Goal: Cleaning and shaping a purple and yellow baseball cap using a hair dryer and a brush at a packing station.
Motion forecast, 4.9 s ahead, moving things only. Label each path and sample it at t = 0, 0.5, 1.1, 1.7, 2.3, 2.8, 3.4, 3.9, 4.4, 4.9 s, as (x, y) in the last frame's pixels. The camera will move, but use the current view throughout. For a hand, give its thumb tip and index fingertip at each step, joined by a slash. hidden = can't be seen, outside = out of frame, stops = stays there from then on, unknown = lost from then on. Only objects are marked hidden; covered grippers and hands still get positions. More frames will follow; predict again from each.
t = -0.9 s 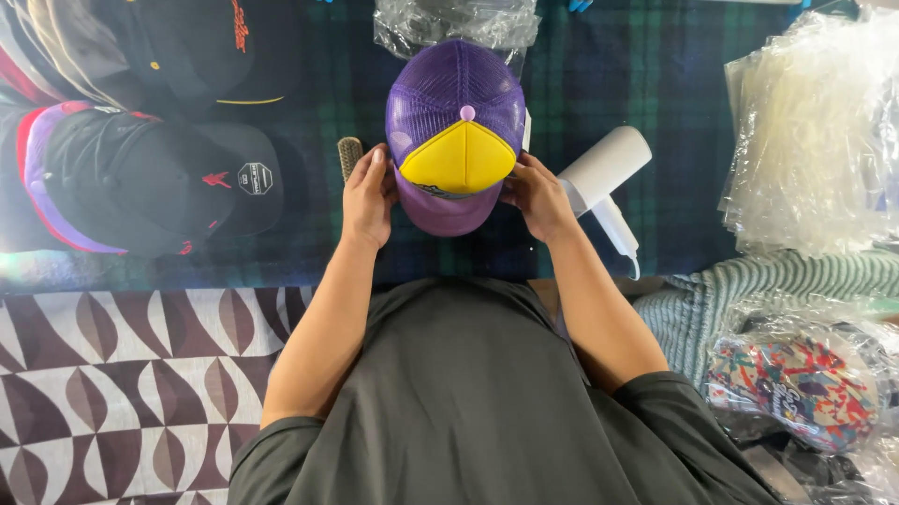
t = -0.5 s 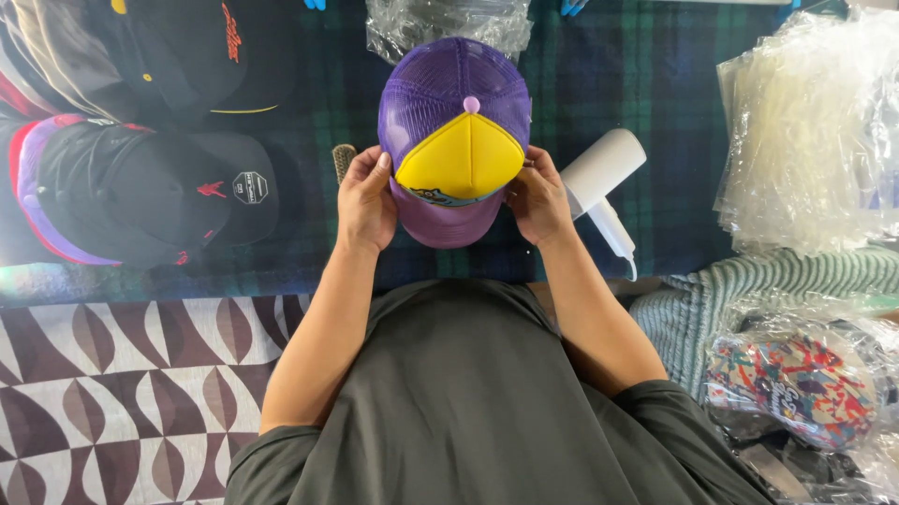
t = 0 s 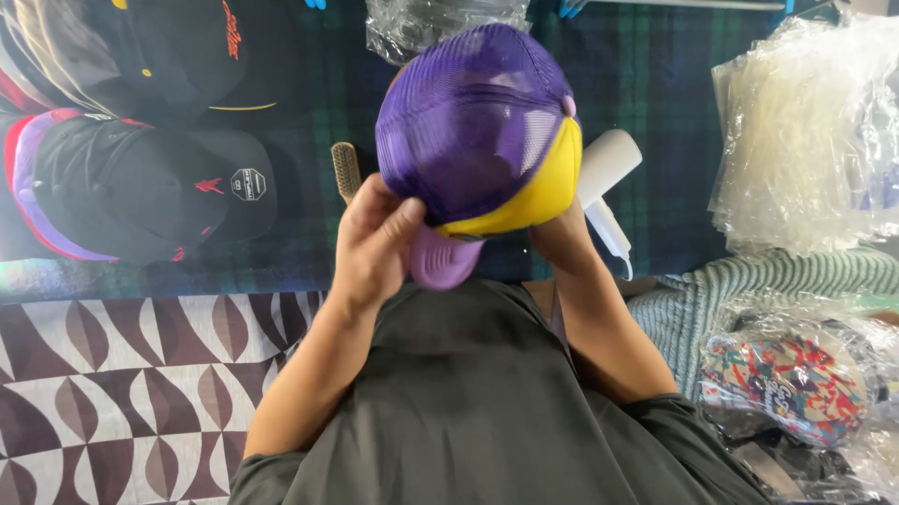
purple and yellow baseball cap: (475, 147) (483, 154) (473, 190) (459, 210) (472, 218) (476, 219) (476, 216) (470, 219) (472, 203) (480, 191)
left hand: (424, 206)/(421, 190) (591, 239)/(595, 219) (384, 170)/(369, 125) (372, 201)/(383, 177) (422, 197)/(405, 143) (430, 152)/(429, 141) (435, 147)/(431, 150) (401, 161)/(389, 167) (438, 148)/(432, 151) (434, 170)/(431, 157)
right hand: (536, 163)/(523, 168) (562, 210)/(569, 186) (528, 217)/(527, 204) (565, 207)/(543, 181) (537, 195)/(547, 128) (487, 155)/(494, 139) (485, 150)/(490, 138) (531, 188)/(538, 169) (496, 177)/(488, 134) (488, 157)/(486, 142)

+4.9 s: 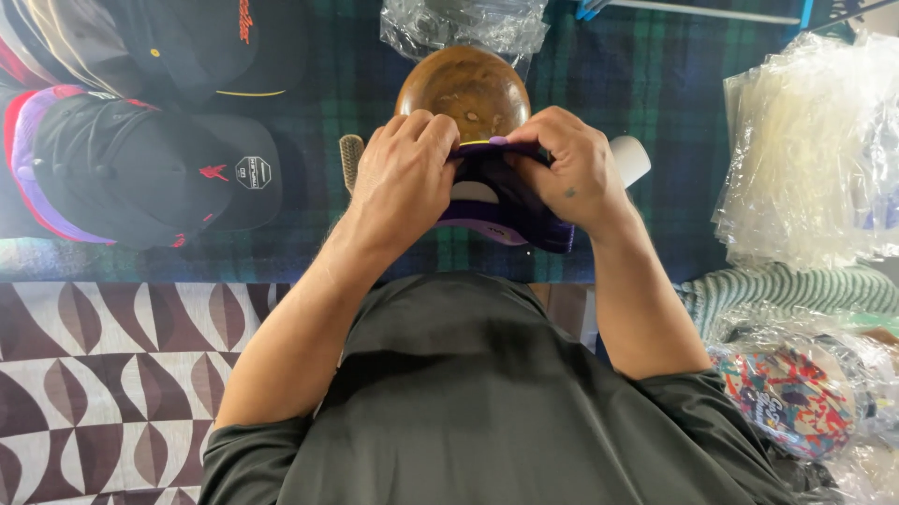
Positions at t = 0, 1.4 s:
purple and yellow baseball cap: (494, 189) (456, 256)
left hand: (448, 166)/(447, 152) (350, 183)/(348, 198)
right hand: (505, 155)/(504, 140) (606, 206)/(588, 195)

